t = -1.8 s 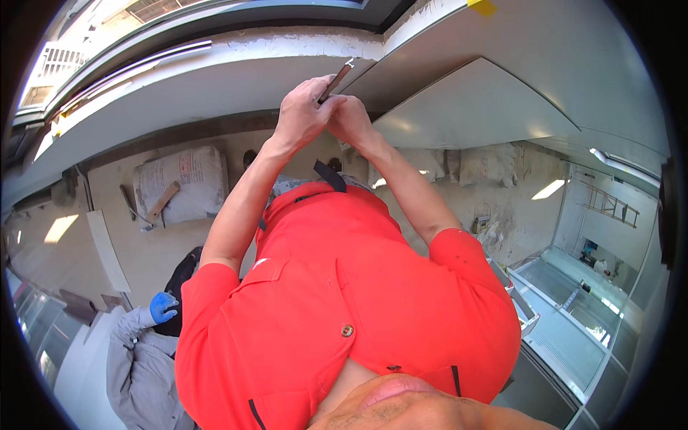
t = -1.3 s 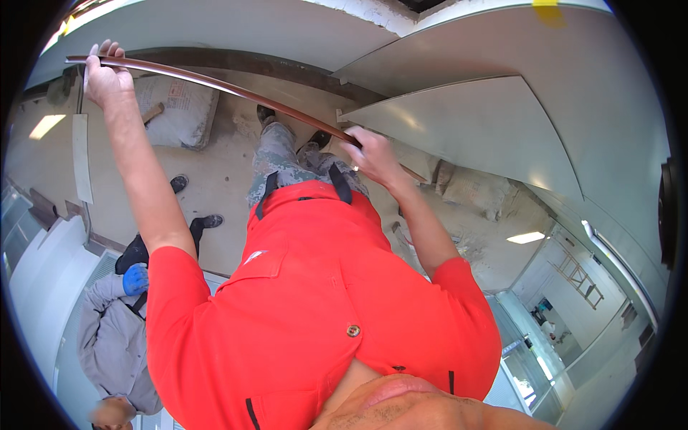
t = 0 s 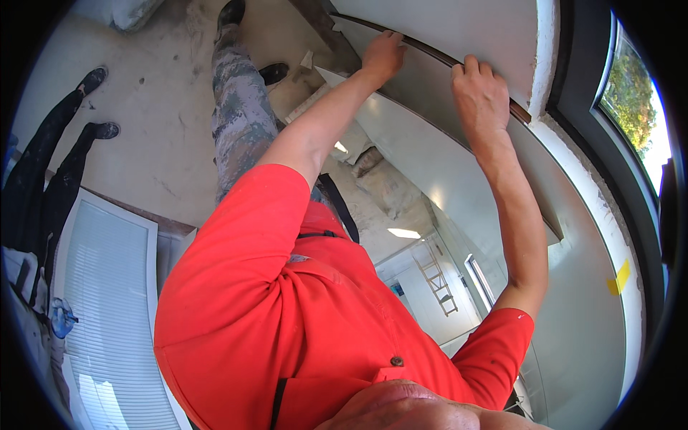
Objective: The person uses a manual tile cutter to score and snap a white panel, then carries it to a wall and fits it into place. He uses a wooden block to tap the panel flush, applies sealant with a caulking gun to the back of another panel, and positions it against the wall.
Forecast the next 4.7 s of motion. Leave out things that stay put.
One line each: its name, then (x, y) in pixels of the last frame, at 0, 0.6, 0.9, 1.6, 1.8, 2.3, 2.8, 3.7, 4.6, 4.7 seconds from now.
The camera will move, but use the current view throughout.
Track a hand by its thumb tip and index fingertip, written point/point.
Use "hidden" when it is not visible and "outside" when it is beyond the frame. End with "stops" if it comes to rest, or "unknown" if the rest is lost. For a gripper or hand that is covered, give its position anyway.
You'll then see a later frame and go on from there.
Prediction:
long brown trim strip: (432, 52) (440, 61) (439, 60) (435, 59) (428, 54) (401, 43) (400, 54) (458, 65) (449, 95) (449, 96)
left hand: (405, 47)/(401, 40) (397, 41)/(396, 39) (393, 38)/(395, 37) (397, 47)/(397, 43) (387, 42)/(387, 37) (371, 33)/(370, 30) (375, 42)/(373, 39) (381, 37)/(382, 35) (452, 99)/(466, 92) (459, 105)/(475, 96)
right hand: (464, 83)/(464, 81) (446, 85)/(453, 83) (439, 75)/(443, 75) (439, 73)/(441, 70) (448, 77)/(450, 67) unknown

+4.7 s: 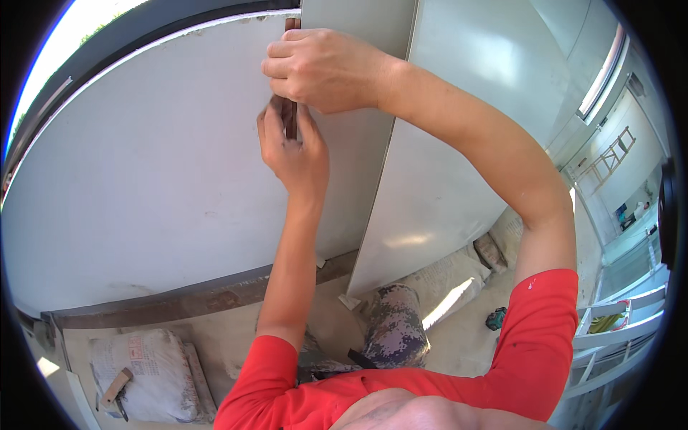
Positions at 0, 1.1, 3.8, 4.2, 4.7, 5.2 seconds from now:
long brown trim strip: (291, 120) (297, 203) hidden hidden hidden hidden
left hand: (305, 109)/(285, 94) (278, 135)/(282, 121) outside (472, 411)/(468, 400) (515, 359)/(506, 353) (534, 344)/(522, 340)
right hand: (298, 80)/(309, 86) (295, 108)/(300, 98) (182, 363)/(179, 349) outside outside outside

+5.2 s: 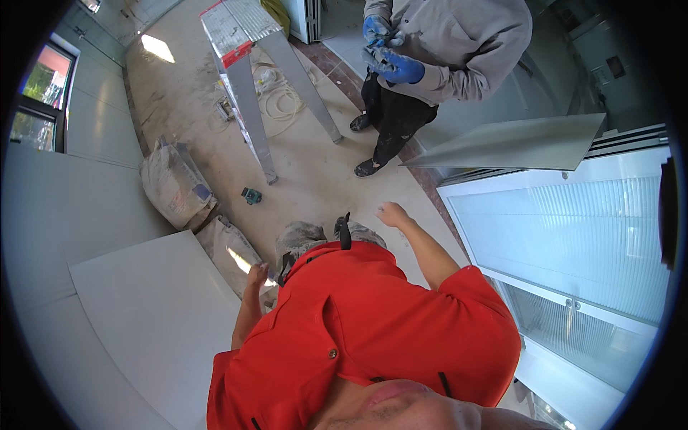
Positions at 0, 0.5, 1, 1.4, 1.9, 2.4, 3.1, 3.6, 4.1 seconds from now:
aluminium stepladder with red trim: (263, 75) (263, 75) (273, 98) (246, 95) (200, 96) (200, 96) (210, 102) (210, 102) hidden
left hand: (268, 262)/(267, 263) (226, 134)/(234, 143) (245, 114)/(247, 120) (229, 116)/(230, 122) (189, 120)/(190, 123) (183, 115)/(189, 115) (245, 132)/(246, 141) (279, 70)/(279, 79) (287, 27)/(287, 35)
right hand: (376, 213)/(380, 212) (321, 100)/(316, 121) (310, 82)/(304, 87) (290, 72)/(285, 75) (239, 69)/(240, 75) (278, 90)/(284, 100) (355, 103)/(355, 109) (359, 71)/(359, 77) (375, 42)/(377, 48)

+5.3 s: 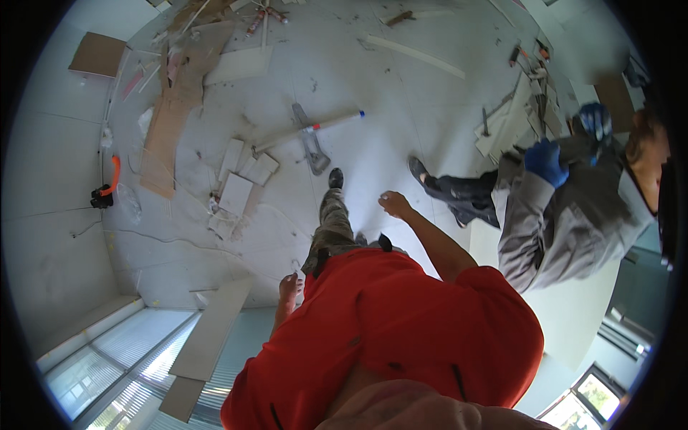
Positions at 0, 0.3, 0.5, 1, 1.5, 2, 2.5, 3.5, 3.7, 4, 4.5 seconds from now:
black and orange caulking gun: (515, 54) (515, 54) (515, 54) (515, 54) (515, 54) (515, 54) (515, 54) (527, 41) (533, 35) (541, 46) (555, 81)
left hand: (295, 272)/(299, 276) (278, 176)/(283, 183) (290, 98)/(290, 105) (351, 45)/(345, 51) (372, 39)/(367, 40) outside (497, 22)/(493, 22) (515, 30)/(525, 36) (524, 25)/(528, 32) (537, 32)/(540, 36) (555, 64)/(556, 70)
right hand: (378, 199)/(380, 199) (393, 149)/(398, 149) (395, 106)/(397, 111) (454, 95)/(454, 100) (482, 43)/(482, 49) (511, 55)/(511, 62) (511, 55)/(511, 61) (520, 43)/(520, 45) (530, 32)/(531, 34) (546, 35)/(548, 36) (534, 55)/(535, 57)

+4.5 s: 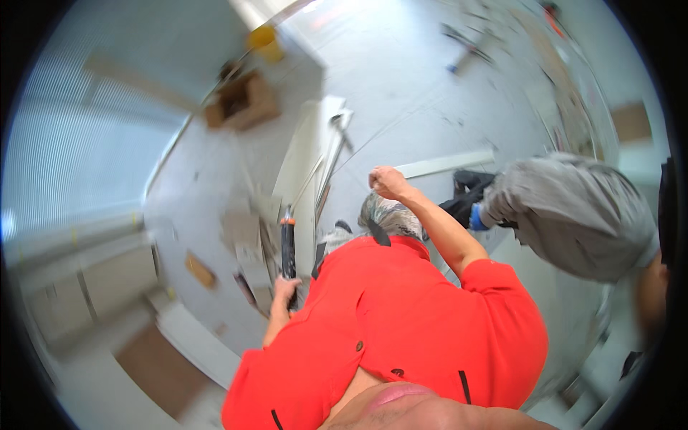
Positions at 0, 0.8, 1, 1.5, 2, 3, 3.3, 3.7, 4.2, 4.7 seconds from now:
black and orange caulking gun: (288, 252) (315, 96) (327, 62) outside outside outside outside outside outside outside
left hand: (298, 280)/(290, 277) (320, 104)/(314, 106) (330, 66)/(327, 68) outside outside outside outside outside outside outside
right hand: (375, 184)/(371, 185) (464, 120)/(462, 122) (476, 119)/(474, 123) (466, 66)/(464, 69) (482, 2)/(482, 7) outside outside outside (419, 2)/(416, 3) outside

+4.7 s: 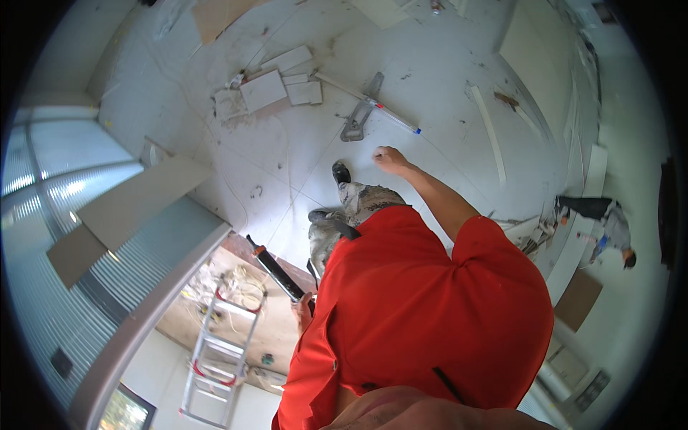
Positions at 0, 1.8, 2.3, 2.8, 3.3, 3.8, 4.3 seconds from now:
black and orange caulking gun: (282, 277) outside (423, 6) (440, 35) (438, 29) (460, 40) (454, 30)
orange spray foam can: (436, 5) (436, 5) (436, 5) (428, 1) outside outside outside
left hand: (309, 293)/(305, 291) outside (449, 9)/(439, 10) (463, 33)/(458, 36) (461, 30)/(454, 34) (481, 33)/(477, 38) (476, 24)/(473, 31)
right hand: (374, 158)/(375, 158) (503, 44)/(500, 51) outside/(438, 6) outside/(425, 1) outside outside outside

